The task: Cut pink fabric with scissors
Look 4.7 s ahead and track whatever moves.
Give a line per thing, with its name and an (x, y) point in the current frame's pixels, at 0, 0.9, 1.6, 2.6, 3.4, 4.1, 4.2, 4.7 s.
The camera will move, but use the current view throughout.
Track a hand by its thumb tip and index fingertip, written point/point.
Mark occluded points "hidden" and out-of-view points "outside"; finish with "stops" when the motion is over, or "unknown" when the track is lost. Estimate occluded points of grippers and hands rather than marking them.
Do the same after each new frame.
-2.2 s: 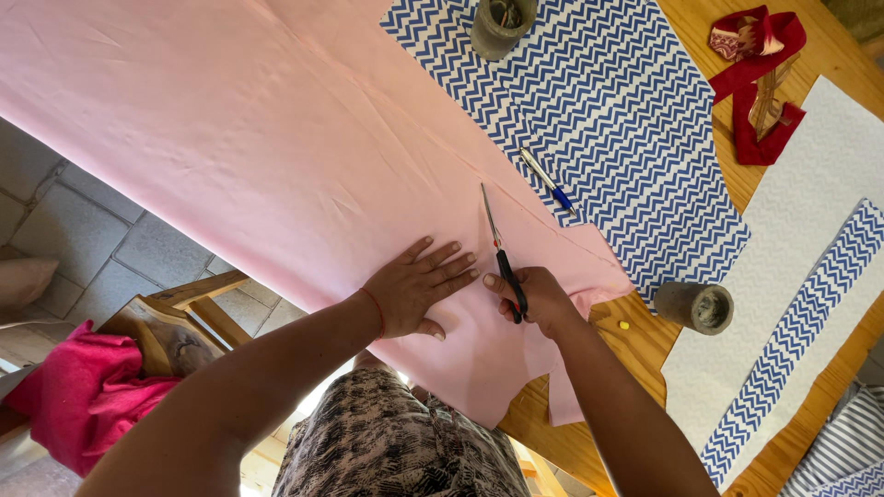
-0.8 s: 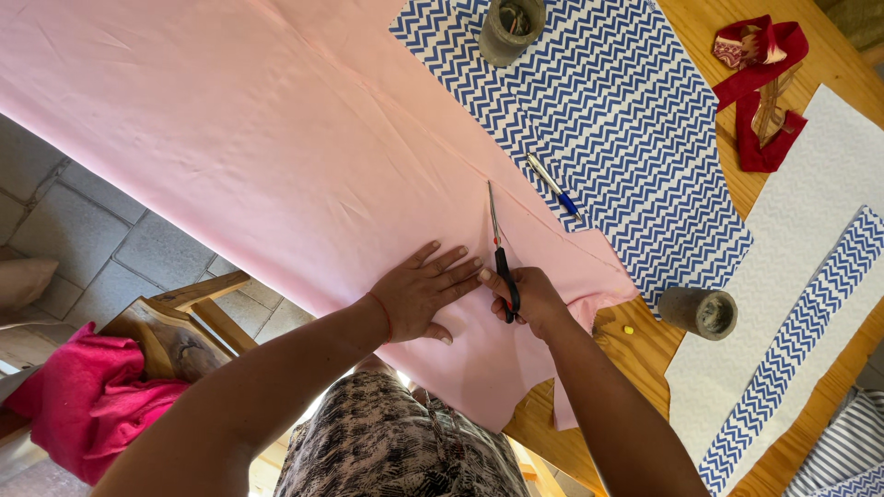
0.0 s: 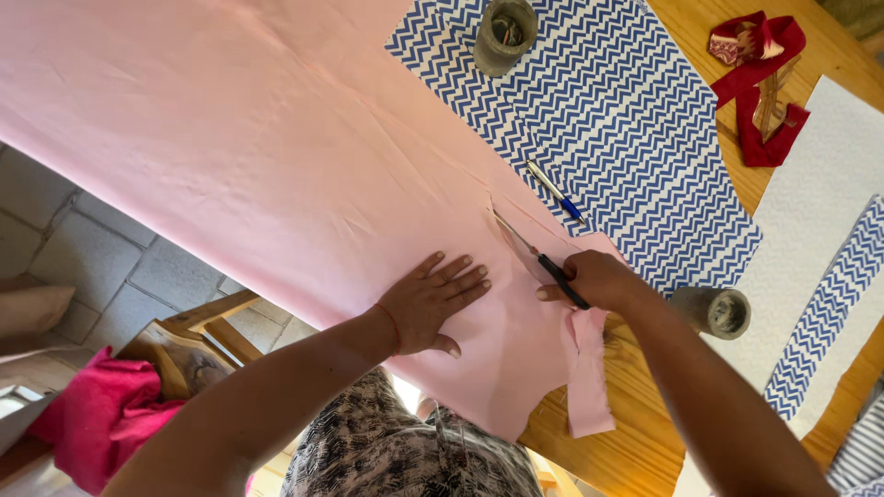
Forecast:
black-handled scissors: (540, 258) (538, 225) (533, 222) (531, 221) (532, 221) (529, 217) stops
left hand: (460, 356)/(488, 283) (425, 303)/(472, 238) stops
right hand: (533, 295)/(569, 294) (545, 263)/(568, 251) (540, 252)/(561, 251) (541, 256)/(558, 249) (542, 257)/(561, 249) (536, 253)/(557, 246) stops

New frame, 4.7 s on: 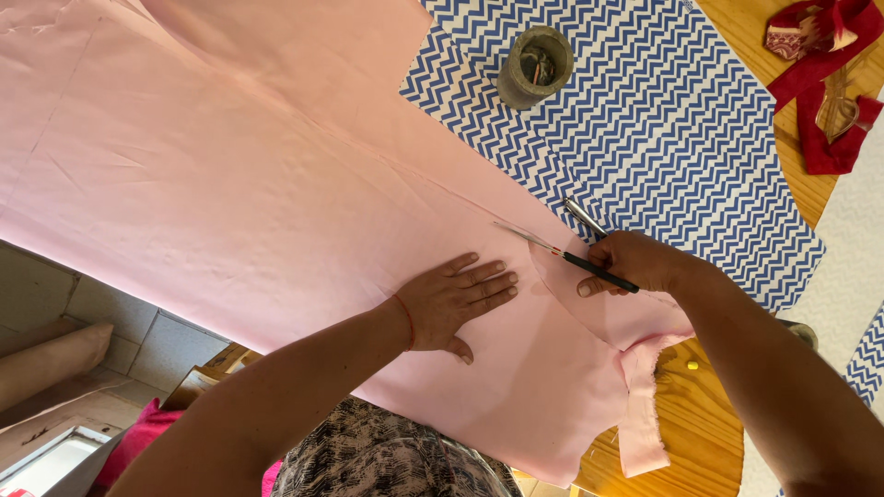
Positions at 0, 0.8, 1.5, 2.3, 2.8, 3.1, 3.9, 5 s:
black-handled scissors: (566, 255) (558, 252) (549, 247) (544, 246) (542, 244) (542, 243) (529, 238) (519, 230)
right hand: (577, 297)/(600, 285) (568, 291)/(588, 281) (558, 285)/(579, 276) (553, 285)/(574, 277) (550, 283)/(573, 275) (552, 281)/(572, 274) (539, 279)/(562, 270) (529, 267)/(549, 259)

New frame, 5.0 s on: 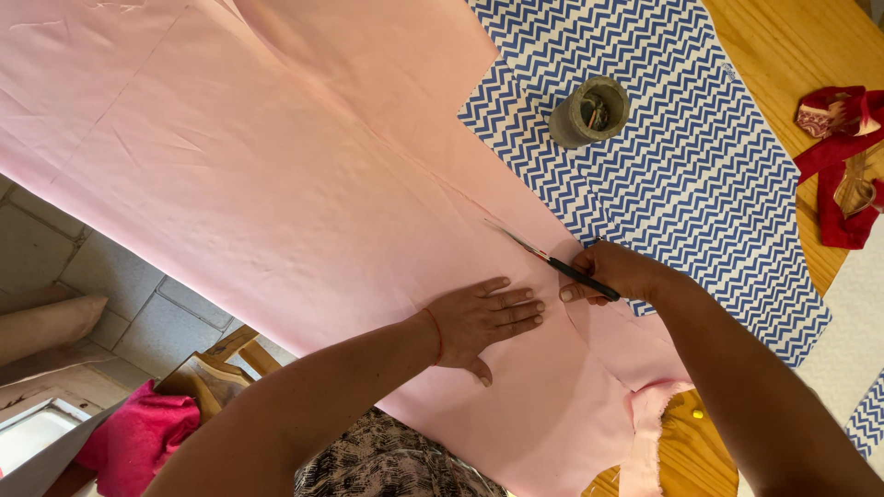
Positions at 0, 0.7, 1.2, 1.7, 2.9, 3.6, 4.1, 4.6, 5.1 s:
black-handled scissors: (552, 261) (551, 257) (549, 258) (541, 255) (535, 246) (526, 242) (517, 234) (508, 230) (501, 225)
right hand: (559, 298)/(578, 293) (560, 295)/(581, 294) (556, 296)/(576, 295) (547, 294)/(565, 293) (543, 283)/(559, 281) (530, 279)/(551, 279) (523, 273)/(544, 272) (514, 268)/(543, 269) (507, 263)/(538, 265)

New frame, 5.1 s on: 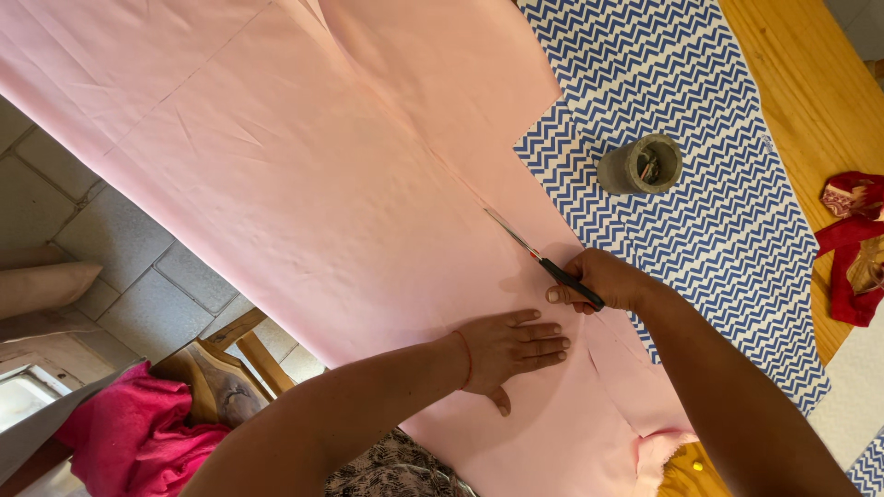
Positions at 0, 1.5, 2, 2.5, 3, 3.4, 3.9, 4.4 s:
black-handled scissors: (543, 261) (524, 242) (525, 241) (522, 244) (521, 247) (516, 241) stops
left hand: (507, 418)/(563, 354) (507, 417)/(561, 355) (510, 423)/(567, 358) (354, 286)/(422, 218) (340, 273)/(408, 210) stops
right hand: (545, 299)/(575, 306) (528, 278)/(555, 286) (527, 278)/(550, 285) (522, 287)/(546, 283) (519, 288)/(542, 289) (517, 284)/(539, 284) (518, 282)/(539, 283) (525, 279)/(545, 278)

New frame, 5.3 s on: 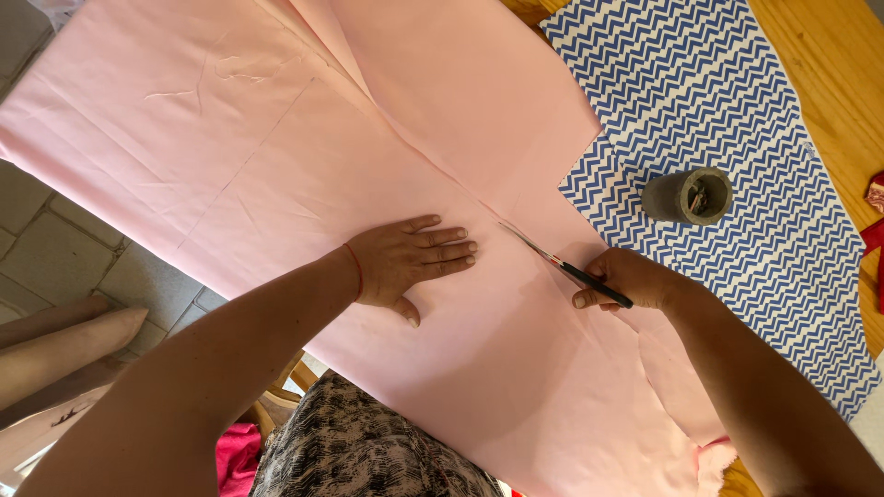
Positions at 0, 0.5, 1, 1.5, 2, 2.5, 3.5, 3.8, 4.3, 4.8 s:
black-handled scissors: (564, 264) (557, 259) (551, 253) (547, 250) (540, 246) (529, 241) (516, 232) (511, 227) (500, 220) (499, 219)
right hand: (573, 307)/(593, 303) (567, 301)/(584, 297) (560, 295)/(578, 290) (557, 293)/(577, 288) (548, 289)/(569, 285) (536, 284)/(558, 282) (520, 277)/(545, 275) (515, 270)/(538, 270) (505, 263)/(528, 262) (504, 259)/(527, 261)

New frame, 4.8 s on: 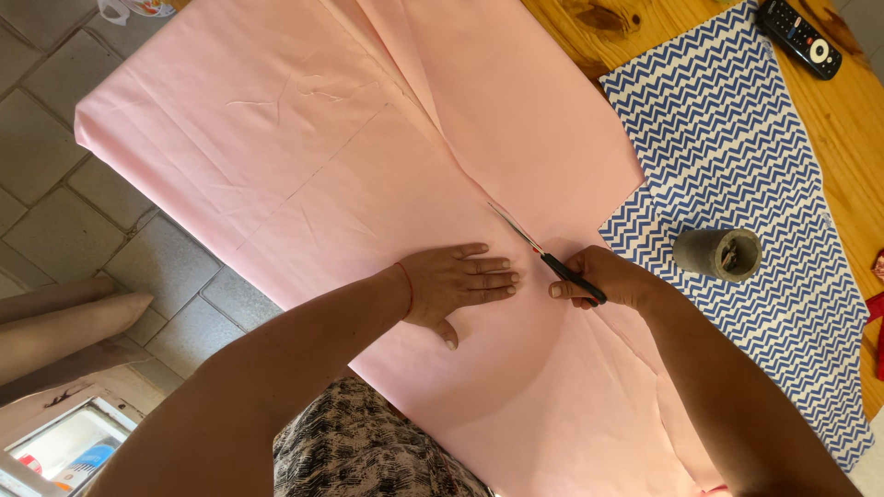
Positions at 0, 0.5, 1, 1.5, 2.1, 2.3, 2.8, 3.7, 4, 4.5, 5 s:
black-handled scissors: (544, 255) (544, 254) (542, 254) (539, 246) (539, 243) (532, 239) (528, 235) (520, 228) (516, 228) (514, 228) (507, 220)
left hand: (448, 354)/(513, 292) (447, 355)/(513, 292) (447, 355)/(512, 293) (447, 355)/(512, 293) (446, 354)/(511, 293) (447, 354)/(512, 293) (445, 354)/(512, 292) (414, 281)/(421, 192) stops
right hand: (547, 294)/(566, 298) (544, 295)/(564, 297) (540, 294)/(561, 298) (539, 289)/(560, 291) (539, 282)/(560, 285) (530, 278)/(551, 280) (527, 273)/(550, 278) (519, 267)/(538, 272) (513, 267)/(534, 271) (513, 266)/(535, 272) (505, 257)/(528, 265)

